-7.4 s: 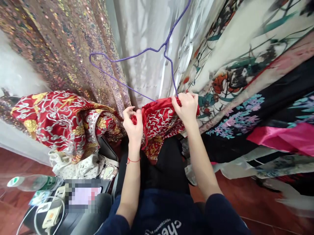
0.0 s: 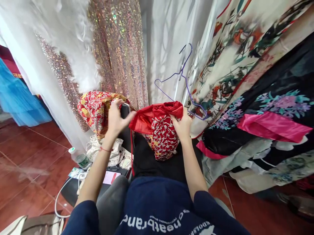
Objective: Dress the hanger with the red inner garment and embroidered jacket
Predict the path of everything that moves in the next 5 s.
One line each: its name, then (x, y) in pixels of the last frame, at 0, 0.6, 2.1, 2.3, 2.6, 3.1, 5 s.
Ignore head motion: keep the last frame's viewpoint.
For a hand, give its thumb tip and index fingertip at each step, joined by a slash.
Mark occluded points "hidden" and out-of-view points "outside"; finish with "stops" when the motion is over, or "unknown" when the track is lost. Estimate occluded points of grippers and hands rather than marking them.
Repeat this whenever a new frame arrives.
red embroidered skirt with drawstring: (160, 128) (168, 135) (186, 128) (186, 129) (184, 129) (191, 120) (175, 118)
left hand: (131, 112)/(122, 102) (153, 101)/(154, 103) unknown
right hand: (171, 113)/(177, 108) (186, 144)/(182, 143) (227, 122)/(221, 124) (229, 122)/(220, 122) (223, 115)/(217, 117) (224, 76)/(214, 76) (197, 93)/(198, 97)

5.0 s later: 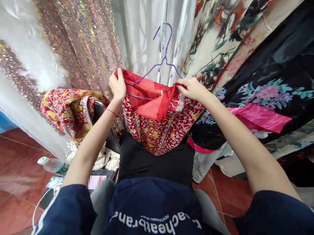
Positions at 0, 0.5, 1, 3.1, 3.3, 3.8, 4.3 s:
red embroidered skirt with drawstring: (157, 116) (164, 115) (163, 113) (164, 114) (165, 108) (166, 111) (167, 111)
purple wire hanger: (162, 75) (163, 73) (166, 69) stops
right hand: (178, 87)/(178, 91) (175, 95)/(179, 90) (152, 93)/(144, 87) (151, 89)/(150, 90) (152, 109)/(149, 110) (143, 120)/(144, 121) (142, 120)/(144, 120)

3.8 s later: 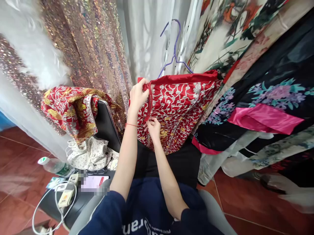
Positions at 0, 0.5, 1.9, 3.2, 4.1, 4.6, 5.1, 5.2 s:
right hand: (147, 119)/(148, 120) (146, 119)/(147, 119) (149, 120)/(149, 121) (151, 112)/(151, 115) (150, 117)/(149, 118) (150, 120)/(151, 122) (151, 116)/(150, 116) (150, 115)/(151, 114)

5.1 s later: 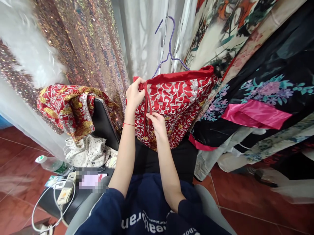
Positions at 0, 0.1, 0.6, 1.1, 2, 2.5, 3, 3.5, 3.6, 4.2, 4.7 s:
red embroidered skirt with drawstring: (170, 103) (170, 104) (169, 106) (168, 107) (168, 108) (167, 107) (164, 104) (164, 101) (164, 100) (166, 98) (167, 99)
left hand: (148, 85)/(145, 87) (148, 85)/(145, 87) (142, 90)/(141, 83) (141, 120)/(143, 118) (143, 119)/(143, 120) (143, 94)/(147, 99) (140, 105)/(143, 106) (144, 115)/(146, 113) (146, 115)/(147, 112) (142, 105)/(140, 105) (143, 109)/(141, 111)
right hand: (147, 114)/(147, 115) (147, 113)/(147, 113) (145, 113)/(146, 116) (143, 113)/(143, 115) (144, 87)/(143, 88) (146, 104)/(144, 111) (147, 107)/(147, 107) (141, 103)/(141, 103) (140, 103)/(141, 104) (146, 110)/(146, 110) (148, 110)/(146, 111)

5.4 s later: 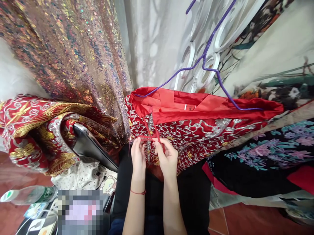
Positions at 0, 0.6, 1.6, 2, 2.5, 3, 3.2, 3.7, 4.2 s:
red embroidered skirt with drawstring: (191, 131) (190, 130) (190, 132) (190, 130) (190, 132) (191, 133) (193, 132) (188, 131) (183, 131)
left hand: (139, 138)/(140, 139) (151, 136)/(152, 137) (148, 102)/(150, 106) (138, 102)/(144, 105) (152, 112)/(149, 116) (154, 117)/(149, 118) (149, 108)/(146, 111) (129, 100)/(128, 100) (133, 96)/(139, 92)
right hand: (157, 142)/(153, 140) (157, 141)/(153, 138) (156, 105)/(154, 106) (166, 99)/(159, 104) (159, 108)/(153, 106) (153, 112)/(145, 111) (159, 108)/(152, 107) (179, 103)/(171, 103) (222, 113)/(232, 105)

